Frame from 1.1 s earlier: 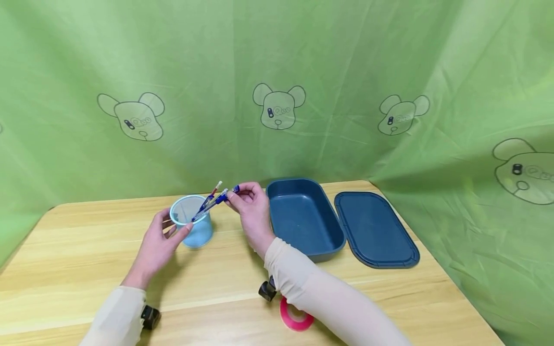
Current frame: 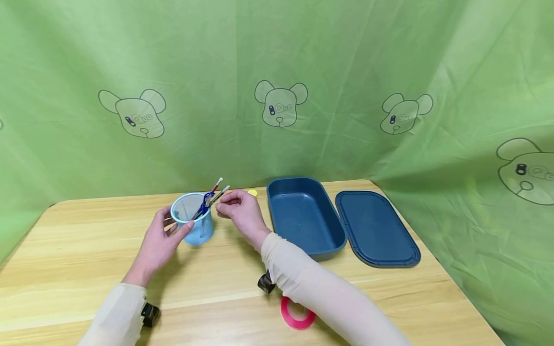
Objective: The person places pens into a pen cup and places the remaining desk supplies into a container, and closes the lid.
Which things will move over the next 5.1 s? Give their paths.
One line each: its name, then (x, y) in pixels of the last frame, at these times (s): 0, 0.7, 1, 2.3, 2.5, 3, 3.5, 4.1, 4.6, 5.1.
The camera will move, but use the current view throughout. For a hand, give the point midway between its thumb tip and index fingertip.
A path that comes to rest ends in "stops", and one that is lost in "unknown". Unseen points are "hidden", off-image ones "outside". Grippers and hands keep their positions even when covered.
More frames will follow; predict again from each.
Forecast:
pink tape roll: (298, 310) (298, 310) (298, 310) (298, 310) (298, 310) (297, 308) (299, 308) (297, 304) (291, 283) (294, 252)
left hand: (199, 213) (192, 221) (200, 237) (308, 298) (308, 303) (310, 307) (311, 310) (307, 303) (303, 284) (306, 253)
right hand: (233, 203) (255, 199) (286, 193) (345, 208) (345, 210) stops

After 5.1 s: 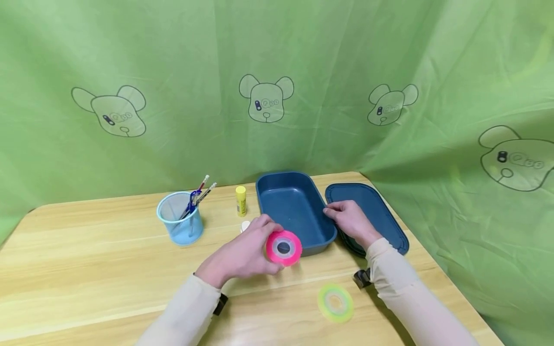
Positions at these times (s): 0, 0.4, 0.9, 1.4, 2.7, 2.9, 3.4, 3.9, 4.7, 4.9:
pink tape roll: (284, 248) (282, 228) (287, 215) (298, 206) (300, 225) stops
left hand: (297, 248) (294, 228) (300, 214) (311, 206) (314, 209) (313, 206) (310, 205) (310, 202) (334, 241) (341, 258)

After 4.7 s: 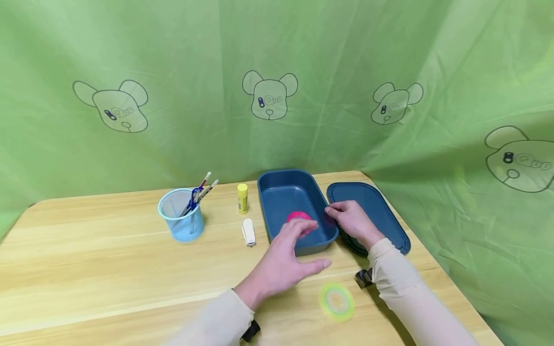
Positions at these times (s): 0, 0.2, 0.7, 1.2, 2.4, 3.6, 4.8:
yellow-green tape roll: (337, 302) (337, 302) (337, 302) (337, 301) (336, 299) (334, 276) (294, 207)
left hand: (337, 240) (344, 257) (349, 288) (347, 295) (345, 295) (345, 273) (306, 207)

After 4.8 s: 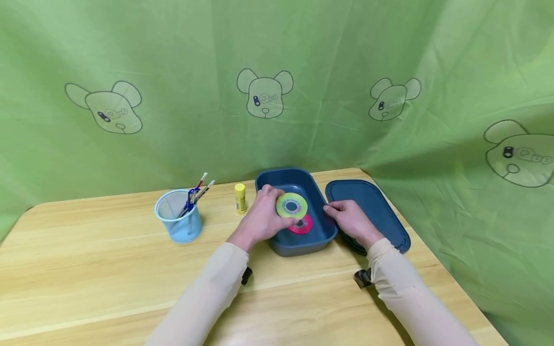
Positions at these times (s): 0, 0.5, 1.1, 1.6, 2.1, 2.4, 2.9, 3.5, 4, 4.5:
yellow-green tape roll: (292, 207) (288, 193) (290, 188) (282, 199) stops
left hand: (304, 206) (300, 191) (301, 187) (300, 188) (299, 188) (301, 189) (301, 194) (291, 204) (265, 211) (260, 221)

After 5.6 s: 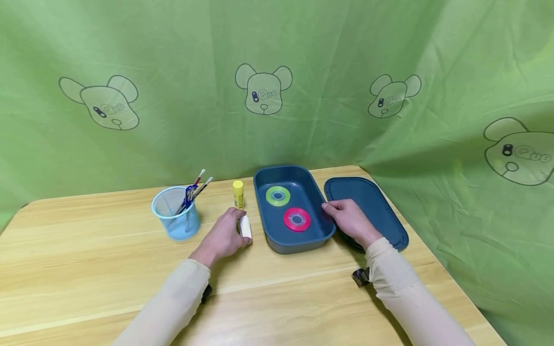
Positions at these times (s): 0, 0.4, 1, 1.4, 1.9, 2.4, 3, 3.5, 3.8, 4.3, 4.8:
small white stapler: (246, 228) (245, 228) (245, 218) (249, 207) (270, 200) (274, 202) (277, 204) (273, 211) stops
left hand: (262, 225) (262, 226) (261, 217) (266, 205) (286, 198) (290, 201) (292, 203) (289, 202) (291, 203) (288, 199) (276, 192)

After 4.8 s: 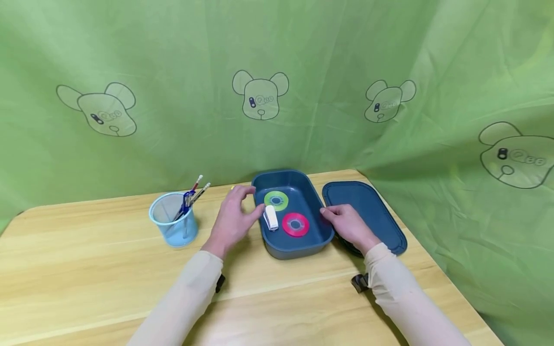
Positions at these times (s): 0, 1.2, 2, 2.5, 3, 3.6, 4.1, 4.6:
yellow glue stick: (235, 189) (235, 189) (237, 200) (238, 201) (241, 194) (253, 184) (280, 182) (285, 185)
left hand: (274, 196) (248, 197) (252, 201) (254, 202) (256, 196) (267, 185) (293, 182) (300, 184)

